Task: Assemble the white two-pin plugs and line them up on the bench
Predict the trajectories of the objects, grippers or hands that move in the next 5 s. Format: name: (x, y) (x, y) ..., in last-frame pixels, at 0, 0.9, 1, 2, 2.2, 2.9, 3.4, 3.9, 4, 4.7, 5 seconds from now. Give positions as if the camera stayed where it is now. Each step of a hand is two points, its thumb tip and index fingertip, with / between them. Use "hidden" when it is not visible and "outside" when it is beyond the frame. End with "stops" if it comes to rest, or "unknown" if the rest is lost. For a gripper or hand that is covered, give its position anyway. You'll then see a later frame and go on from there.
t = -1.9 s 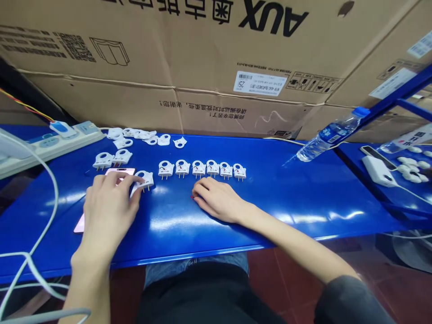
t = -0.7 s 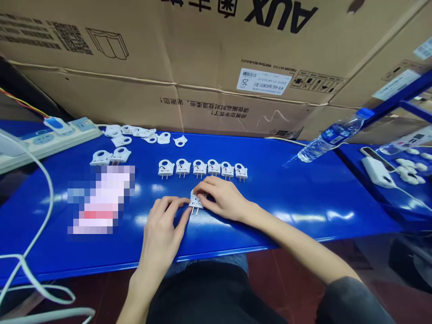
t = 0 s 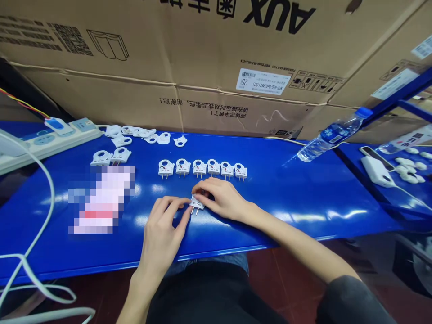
white two-pin plug: (197, 202) (179, 201) (164, 198) (145, 171) (148, 168) stops
left hand: (190, 207)/(191, 202) (178, 213)/(179, 204) (165, 210)/(165, 201) (145, 170)/(143, 172) (147, 168)/(146, 169) (169, 173)/(160, 164) (168, 174)/(160, 165) (168, 174)/(159, 167) (168, 174)/(159, 166) (186, 207)/(180, 189) (193, 217)/(188, 190)
right hand: (196, 196)/(193, 195) (204, 188)/(198, 187) (204, 187)/(198, 187) (197, 201)/(194, 200) (197, 201)/(193, 200) (197, 201)/(194, 199) (197, 201)/(193, 199) (197, 201)/(194, 199) (197, 201)/(193, 199) (203, 216)/(196, 200) (208, 219)/(208, 195)

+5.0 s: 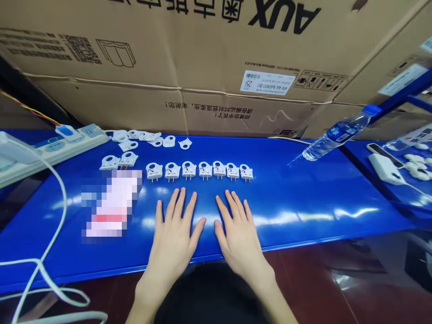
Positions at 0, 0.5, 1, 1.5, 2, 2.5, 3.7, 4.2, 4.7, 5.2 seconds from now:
left hand: (201, 219)/(195, 192) (201, 220)/(197, 195) (156, 215)/(168, 186) (192, 222)/(183, 189) (202, 220)/(193, 193) (202, 221)/(193, 193) unknown
right hand: (217, 221)/(215, 197) (213, 216)/(215, 191) (265, 209)/(243, 183) (225, 219)/(234, 185) (215, 213)/(216, 190) (215, 213)/(217, 189) (247, 167)/(244, 169) (234, 168)/(229, 168) (229, 169)/(226, 171) (221, 166)/(217, 166)

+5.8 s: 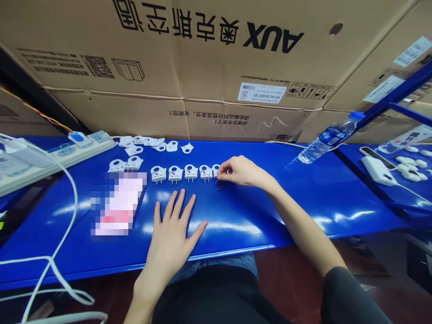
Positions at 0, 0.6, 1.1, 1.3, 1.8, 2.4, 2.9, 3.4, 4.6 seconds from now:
right hand: (220, 176)/(218, 177) (207, 169)/(203, 170) (207, 168)/(203, 170) (206, 168)/(202, 170) (203, 165)/(201, 168) (215, 174)/(212, 177) (204, 176)/(204, 174) (189, 165)/(186, 165) (203, 179)/(202, 182)

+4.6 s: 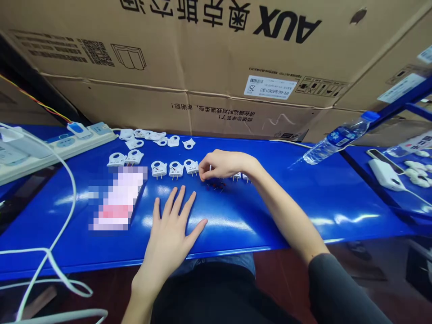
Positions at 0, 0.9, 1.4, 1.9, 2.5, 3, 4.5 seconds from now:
bunch of short red and black wires: (216, 186) (216, 186) (216, 186) (216, 186) (216, 186) hidden (209, 193)
right hand: (204, 176)/(203, 180) (183, 164)/(178, 162) (173, 163)/(172, 165) (176, 164)/(174, 165) (205, 176)/(200, 177) (160, 162)/(156, 162) (211, 181)/(207, 183)

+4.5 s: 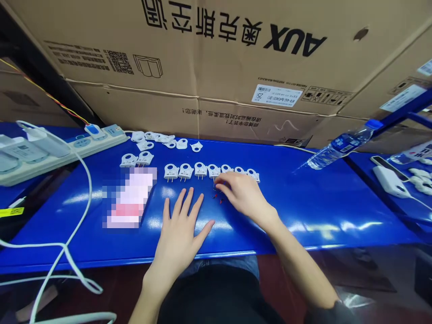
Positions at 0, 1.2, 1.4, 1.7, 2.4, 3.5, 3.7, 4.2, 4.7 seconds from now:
bunch of short red and black wires: (219, 194) (222, 185) stops
left hand: (210, 219)/(203, 194) (208, 217)/(200, 193) (208, 217)/(201, 193) (208, 217)/(200, 193) (208, 217)/(201, 193) (208, 217)/(203, 193) (204, 213)/(197, 191) (178, 204)/(187, 183) (207, 216)/(203, 194)
right hand: (220, 183)/(216, 185) (230, 203)/(224, 188) (225, 205)/(217, 186) (232, 204)/(226, 186) (223, 209)/(212, 195) (221, 215)/(222, 191) (249, 208)/(248, 187) (262, 206)/(252, 182) (222, 212)/(220, 192)

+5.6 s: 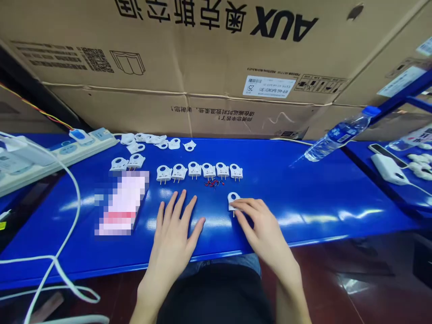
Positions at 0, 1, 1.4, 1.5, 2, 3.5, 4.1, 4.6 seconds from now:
white two-pin plug: (234, 202) (211, 212) (217, 212) (217, 212) (215, 213) (215, 213) (214, 213) (210, 212)
left hand: (202, 218)/(197, 196) (209, 221)/(204, 198) (206, 221)/(207, 203) (208, 223)/(210, 207) (209, 229)/(211, 210) (209, 227)/(209, 208) (204, 224)/(207, 208) (201, 221)/(205, 215)
right hand: (239, 211)/(229, 206) (228, 197)/(223, 188) (228, 198)/(222, 193) (229, 197)/(222, 194) (221, 204)/(216, 205) (216, 208)/(211, 208) (221, 207)/(210, 209) (216, 211)/(205, 210)

